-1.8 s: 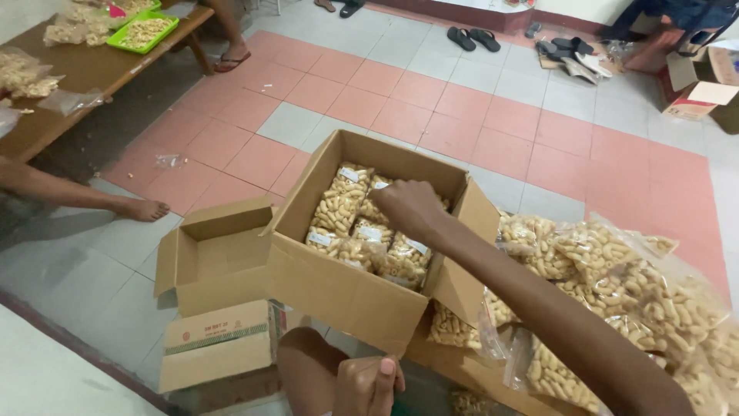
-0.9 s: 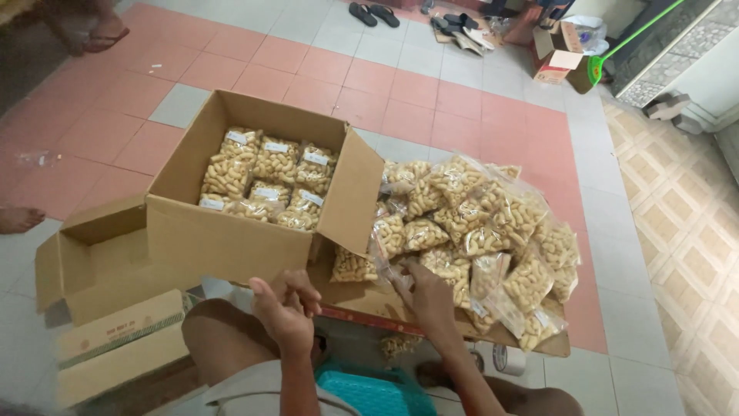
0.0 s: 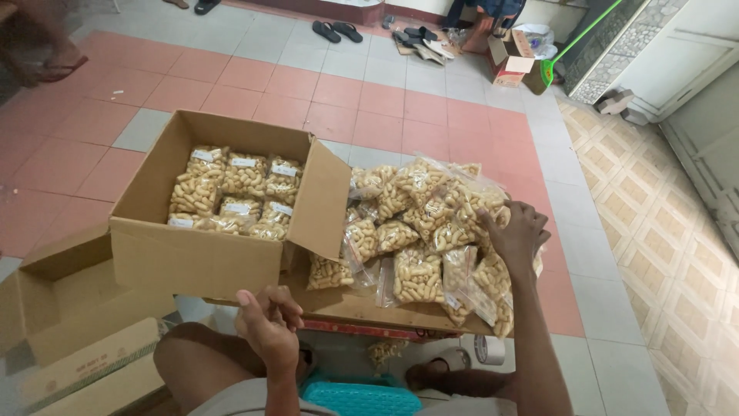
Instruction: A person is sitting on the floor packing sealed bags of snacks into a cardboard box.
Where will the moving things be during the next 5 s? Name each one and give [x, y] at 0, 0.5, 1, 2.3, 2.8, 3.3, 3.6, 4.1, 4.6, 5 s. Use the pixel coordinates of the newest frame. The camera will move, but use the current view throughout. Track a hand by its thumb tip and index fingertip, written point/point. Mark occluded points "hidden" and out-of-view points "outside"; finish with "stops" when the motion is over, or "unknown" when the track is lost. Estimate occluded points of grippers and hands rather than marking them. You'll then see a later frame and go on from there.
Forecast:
clear zip bag of snacks: [487, 217] [473, 241] [443, 277] [389, 331] [399, 330] [404, 356] [397, 363] [407, 381] [405, 384] [399, 388]
left hand: [243, 298]/[299, 316] [313, 275]/[340, 302] [393, 293]/[401, 262] [387, 313]/[388, 306] [405, 311]/[408, 310] [417, 330]/[412, 332] [410, 330]/[393, 348] [423, 344]/[386, 363] [417, 340]/[416, 358] [418, 342]/[398, 361]
right hand: [479, 211]/[504, 205] [482, 236]/[498, 221] [449, 281]/[420, 276] [406, 317]/[420, 274] [422, 331]/[431, 322] [420, 344]/[408, 334] [415, 346]/[422, 366] [412, 365]/[410, 357] [423, 353]/[417, 358] [419, 369]/[417, 352]

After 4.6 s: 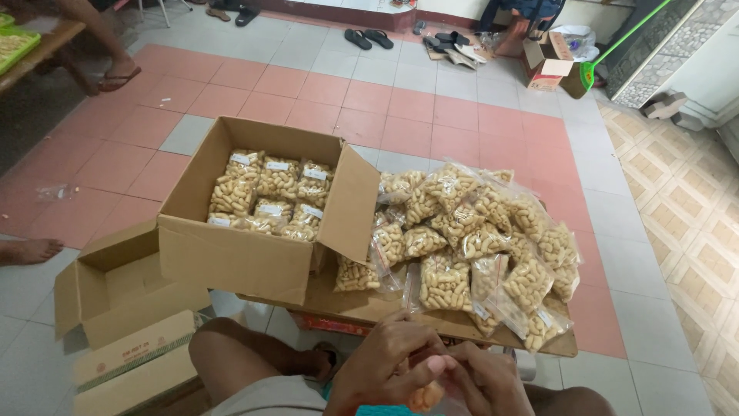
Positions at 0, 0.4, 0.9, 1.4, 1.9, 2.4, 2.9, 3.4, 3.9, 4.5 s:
clear zip bag of snacks: [428, 393] [423, 396] [420, 392] [428, 403] [427, 370] [420, 370] [427, 370] [420, 376] [429, 375] [416, 363]
left hand: [442, 348]/[440, 367] [443, 350]/[422, 368] [443, 351]/[408, 364] [456, 367]/[444, 372] [435, 344]/[409, 358] [408, 335]/[400, 344] [432, 336]/[425, 349] [442, 336]/[415, 356] [437, 339]/[447, 344] [410, 328]/[409, 344]
right hand: [447, 362]/[442, 367] [443, 378]/[441, 361] [438, 368]/[441, 380] [456, 363]/[457, 379] [434, 367]/[429, 349] [433, 351]/[431, 357] [444, 342]/[438, 356] [434, 356]/[448, 367] [446, 341]/[465, 370] [429, 348]/[420, 344]

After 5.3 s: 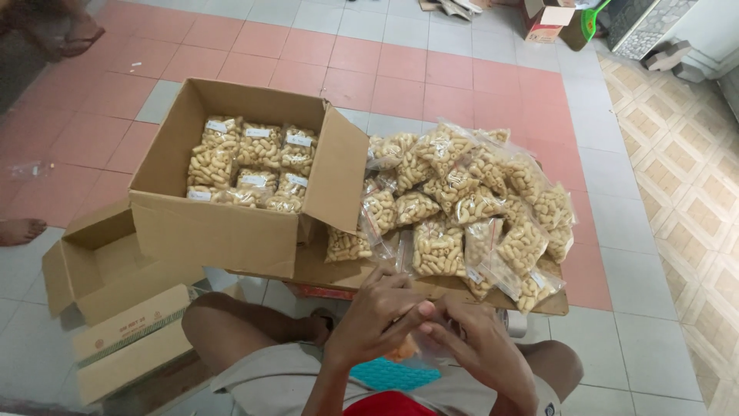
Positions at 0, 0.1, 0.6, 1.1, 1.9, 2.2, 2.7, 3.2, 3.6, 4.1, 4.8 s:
clear zip bag of snacks: [408, 344] [409, 345] [410, 348] [414, 359] [393, 358] [389, 358] [410, 346] [399, 344] [390, 338] [381, 337] [383, 337]
left hand: [430, 304]/[405, 326] [426, 306]/[413, 327] [422, 313]/[401, 325] [434, 338]/[403, 335] [417, 317]/[406, 335] [411, 312]/[387, 335] [434, 316]/[416, 316] [419, 314]/[390, 322] [401, 311]/[373, 320] [384, 302]/[357, 315] [377, 307]/[351, 318]
right hand: [424, 326]/[443, 333] [429, 321]/[436, 328] [421, 324]/[438, 349] [427, 342]/[446, 362] [416, 341]/[433, 366] [419, 345]/[446, 359] [414, 327]/[429, 338] [409, 335]/[430, 351] [407, 340]/[434, 358] [411, 339]/[441, 358] [424, 350]/[452, 367]

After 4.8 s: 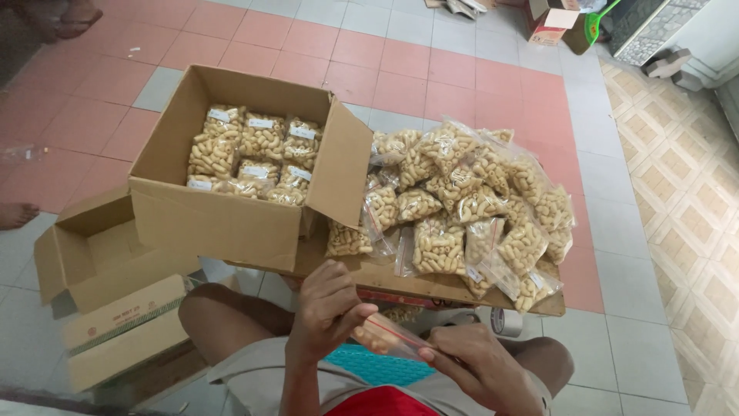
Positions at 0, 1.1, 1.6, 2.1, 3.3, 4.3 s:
clear zip bag of snacks: [380, 336] [439, 308] [459, 311] [461, 315] [432, 302] [402, 268]
left hand: [376, 306]/[348, 316] [445, 330]/[447, 292] [466, 357]/[464, 292] [476, 362]/[449, 314] [423, 301]/[409, 292] [356, 256]/[392, 269]
right hand: [421, 350]/[448, 367] [475, 306]/[475, 286] [493, 276]/[514, 286] [457, 250]/[487, 264] [413, 272]/[412, 242] [421, 250]/[418, 243]

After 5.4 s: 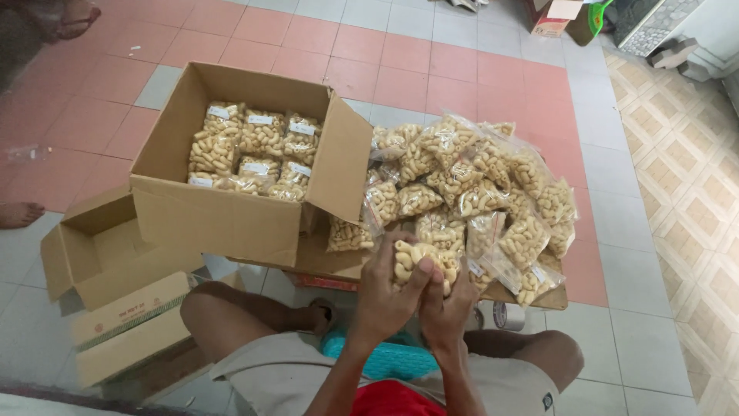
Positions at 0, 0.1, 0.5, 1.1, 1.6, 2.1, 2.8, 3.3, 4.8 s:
clear zip bag of snacks: [424, 265] [427, 265] [426, 274] [435, 278] [429, 281] [428, 282] [423, 278] [424, 283] [424, 287]
left hand: [428, 259]/[416, 248] [426, 260]/[416, 249] [394, 255]/[407, 252] [414, 268]/[421, 265] [429, 273]/[418, 267] [432, 288]/[415, 270] [423, 269]/[413, 265] [416, 283]/[412, 267] [390, 270]/[410, 276]
right hand: [438, 273]/[463, 251] [444, 278]/[452, 248] [460, 295]/[427, 259] [436, 276]/[469, 280] [441, 273]/[433, 285] [433, 274]/[430, 266] [431, 275]/[426, 278] [474, 282]/[428, 257] [456, 282]/[437, 299]

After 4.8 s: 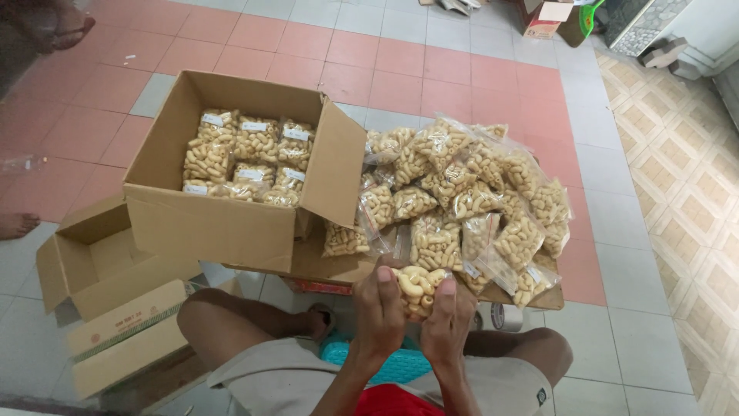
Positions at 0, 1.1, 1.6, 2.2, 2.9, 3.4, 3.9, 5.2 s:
clear zip bag of snacks: [419, 289] [421, 295] [418, 287] [405, 276] [347, 261] [336, 266] [276, 258] [245, 163]
left hand: [385, 273]/[405, 278] [382, 278]/[401, 279] [400, 280]/[403, 269] [378, 258]/[392, 263] [324, 243]/[316, 238] [315, 267]/[313, 242] [272, 263]/[268, 268] [181, 281]/[244, 279]
right hand: [450, 283]/[432, 301] [442, 305]/[420, 281] [414, 289]/[418, 268] [437, 266]/[427, 301] [357, 285]/[387, 296] [360, 285]/[394, 286] [269, 267]/[264, 233] [240, 171]/[245, 149]

